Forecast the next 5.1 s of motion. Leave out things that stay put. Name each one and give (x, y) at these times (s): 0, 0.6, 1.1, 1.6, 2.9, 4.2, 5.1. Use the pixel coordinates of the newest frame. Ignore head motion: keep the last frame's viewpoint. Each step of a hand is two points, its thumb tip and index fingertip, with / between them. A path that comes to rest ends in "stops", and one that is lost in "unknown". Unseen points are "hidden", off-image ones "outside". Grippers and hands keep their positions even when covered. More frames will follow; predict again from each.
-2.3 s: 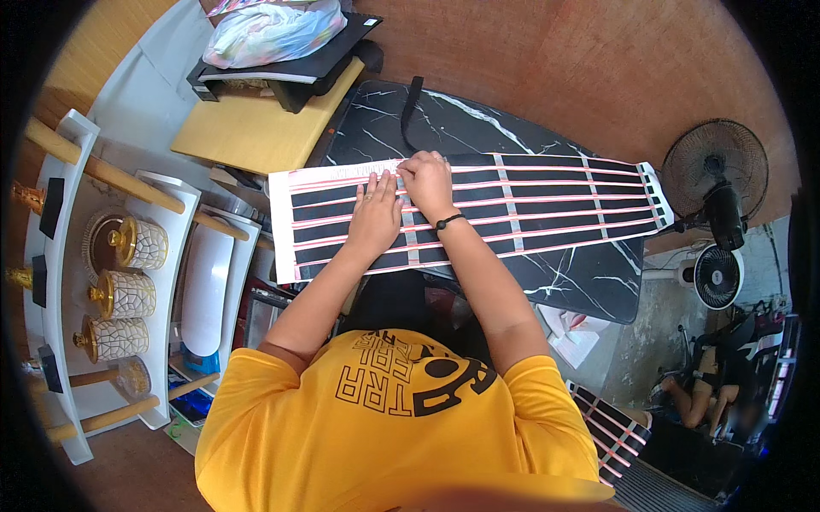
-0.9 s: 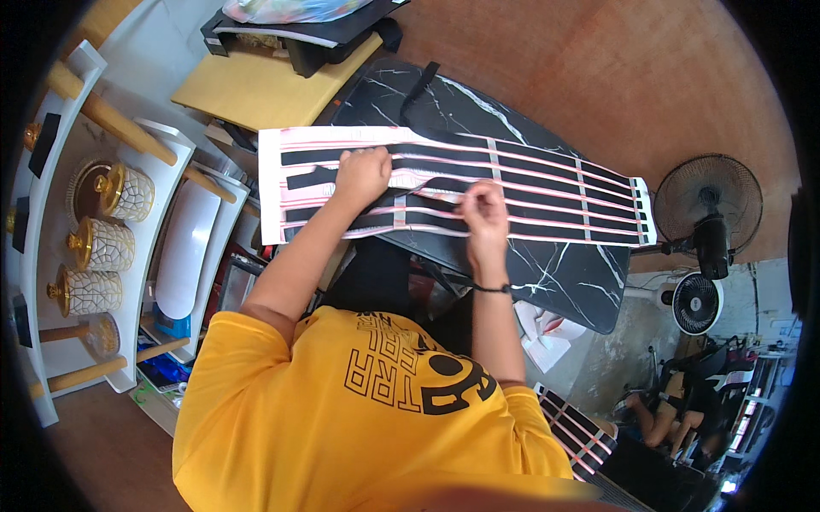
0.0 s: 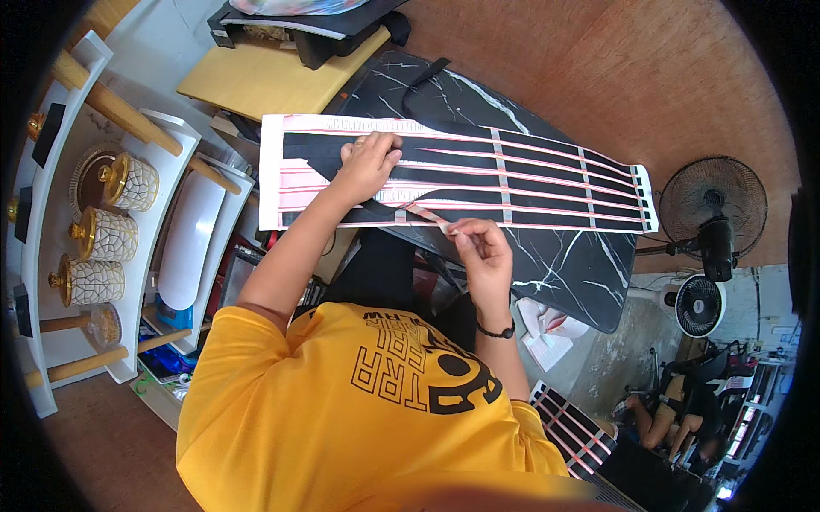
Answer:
pink-and-white printed sheet with black lanyard straps: (459, 179) (453, 176) (456, 178) (460, 182) (460, 180) (438, 179) (446, 178)
strip of clear tape with red marks: (415, 209) (460, 252) (439, 230) (633, 345) (470, 248) hidden hidden
left hand: (397, 151)/(392, 154) (386, 159)/(371, 178) (401, 197)/(398, 218) (395, 178)/(386, 205) (462, 240)/(476, 230) (226, 379)/(226, 381) (253, 370)/(253, 377)
right hand: (457, 236)/(457, 232) (523, 267)/(529, 268) (490, 238)/(492, 233) (677, 324)/(682, 319) (470, 286)/(473, 256) (529, 245)/(535, 230) (517, 241)/(519, 228)

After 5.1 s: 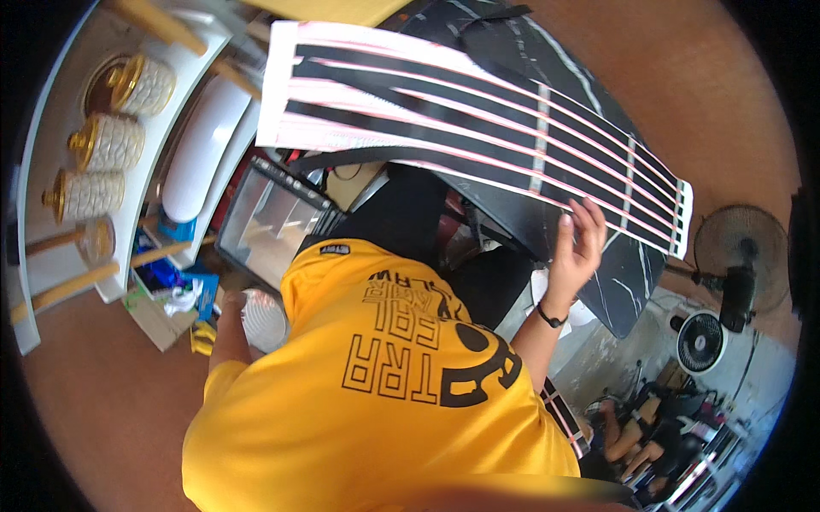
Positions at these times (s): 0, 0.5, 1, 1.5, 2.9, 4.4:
pink-and-white printed sheet with black lanyard straps: (502, 125) (503, 131) (502, 137) (504, 143) stops
left hand: (248, 291)/(246, 298) (520, 108)/(525, 86) (524, 88)/(516, 80) (525, 91)/(519, 86) (533, 79)/(531, 75) (548, 91)/(545, 78)
right hand: (564, 215)/(570, 202) (503, 194)/(517, 171) (548, 133)/(550, 121) (548, 107)/(551, 93) (532, 94)/(541, 97) (532, 103)/(538, 101)

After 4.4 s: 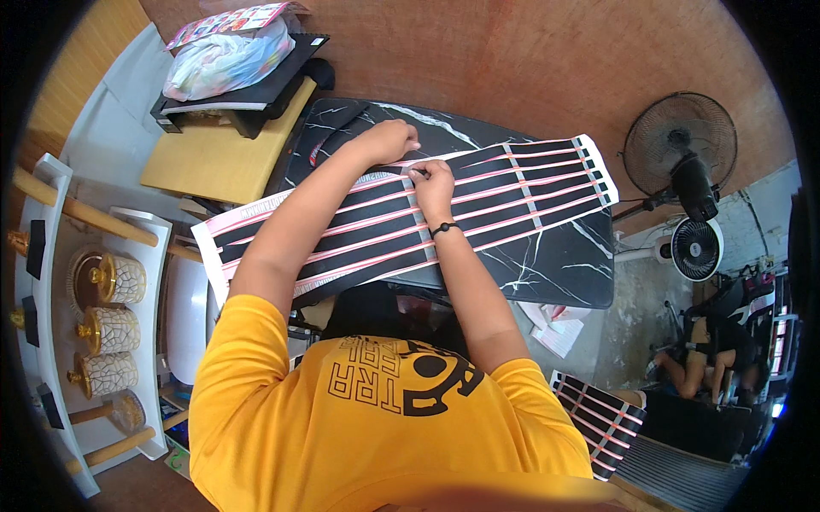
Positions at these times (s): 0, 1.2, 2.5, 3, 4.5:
pink-and-white printed sheet with black lanyard straps: (410, 218) (410, 210) (413, 210) (412, 204) (412, 189)
strip of clear tape with red marks: (419, 215) (419, 215) (422, 216) (424, 213) (411, 197)
left hand: (415, 158)/(409, 147) (399, 97)/(407, 86) (402, 170)/(400, 169) (404, 159)/(401, 156) (399, 189)/(397, 163)
right hand: (410, 174)/(414, 170) (401, 184)/(437, 133) (420, 180)/(423, 176) (439, 203)/(440, 196) (437, 182)/(437, 175)

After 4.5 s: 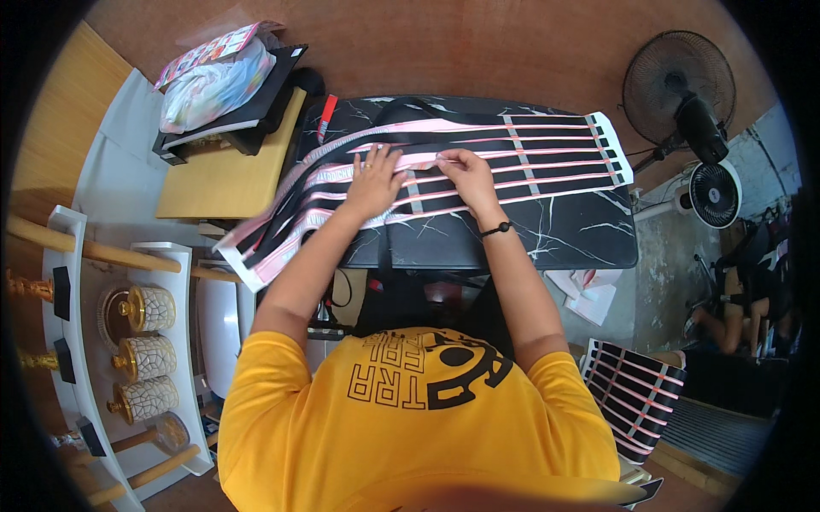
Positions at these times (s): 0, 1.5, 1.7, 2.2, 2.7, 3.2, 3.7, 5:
strip of clear tape with red marks: (414, 182) (416, 191) (416, 188) (425, 195) (427, 188) (440, 192) (443, 193) (453, 254)
left hand: (405, 177)/(399, 153) (405, 171)/(403, 174) (413, 173)/(401, 183) (406, 162)/(395, 173) (411, 183)/(400, 191) (414, 188)/(401, 205) (415, 216)/(409, 216) (407, 208)/(400, 211)
right hand: (439, 163)/(438, 157) (457, 177)/(455, 173) (457, 184)/(455, 181) (477, 206)/(476, 202) (487, 169)/(485, 165) (486, 151)/(483, 145) (497, 161)/(496, 156) (496, 288)/(498, 285)

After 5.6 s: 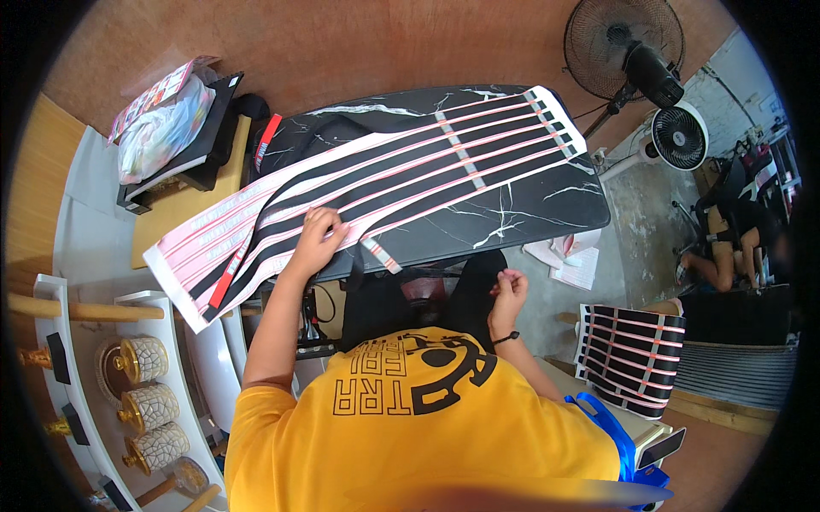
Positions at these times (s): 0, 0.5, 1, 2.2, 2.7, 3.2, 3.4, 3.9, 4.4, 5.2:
pink-and-white printed sheet with black lanyard straps: (359, 187) (371, 200) (377, 196) (383, 195) (384, 195) (382, 194) (381, 194) (373, 176) (369, 178) (365, 183)
strip of clear tape with red marks: (460, 150) (460, 150) (460, 150) (460, 150) (460, 150) (448, 159) (443, 162) (431, 167) stops
left hand: (346, 230)/(335, 230) (327, 253)/(314, 256) (400, 153)/(394, 144) (420, 123)/(418, 113) (418, 122)/(423, 104) (420, 119)/(416, 109) (408, 137)/(403, 129) (407, 105)/(405, 104) (406, 135)/(402, 122) (409, 139)/(404, 138)
right hand: (500, 273)/(503, 271) (436, 129)/(432, 125) (432, 126)/(430, 120) (426, 129)/(427, 123) (418, 132)/(427, 126) (422, 130)/(425, 127) (418, 134)/(425, 118) (415, 147)/(430, 94) (417, 141)/(422, 105) (427, 128)/(429, 125)

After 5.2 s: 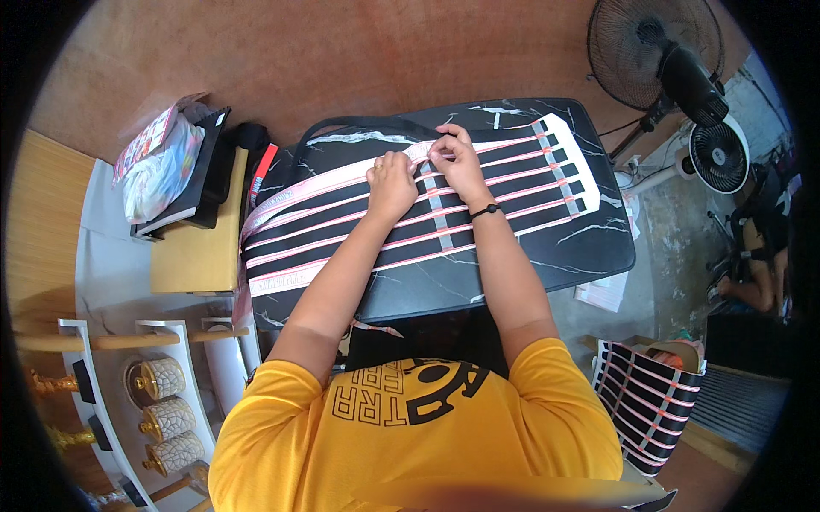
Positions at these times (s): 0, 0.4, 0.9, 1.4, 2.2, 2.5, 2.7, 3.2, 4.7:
strip of clear tape with red marks: (436, 205) (435, 199) (437, 203) (434, 208) (435, 215) (440, 221) (447, 233) (442, 234) (482, 278)
left hand: (412, 168)/(406, 166) (414, 168)/(408, 162) (427, 179)/(423, 170) (431, 199)/(422, 185) (432, 171)/(423, 192) (433, 173)/(425, 193) (433, 172)/(425, 192) (447, 198)/(435, 213) (443, 208)/(435, 227)
right hand: (429, 156)/(431, 152) (442, 146)/(442, 147) (443, 160)/(443, 156) (454, 166)/(456, 161) (462, 209)/(467, 208) (473, 242)/(478, 242) (489, 250)/(494, 251) (491, 245)/(495, 243) (528, 325)/(535, 323)

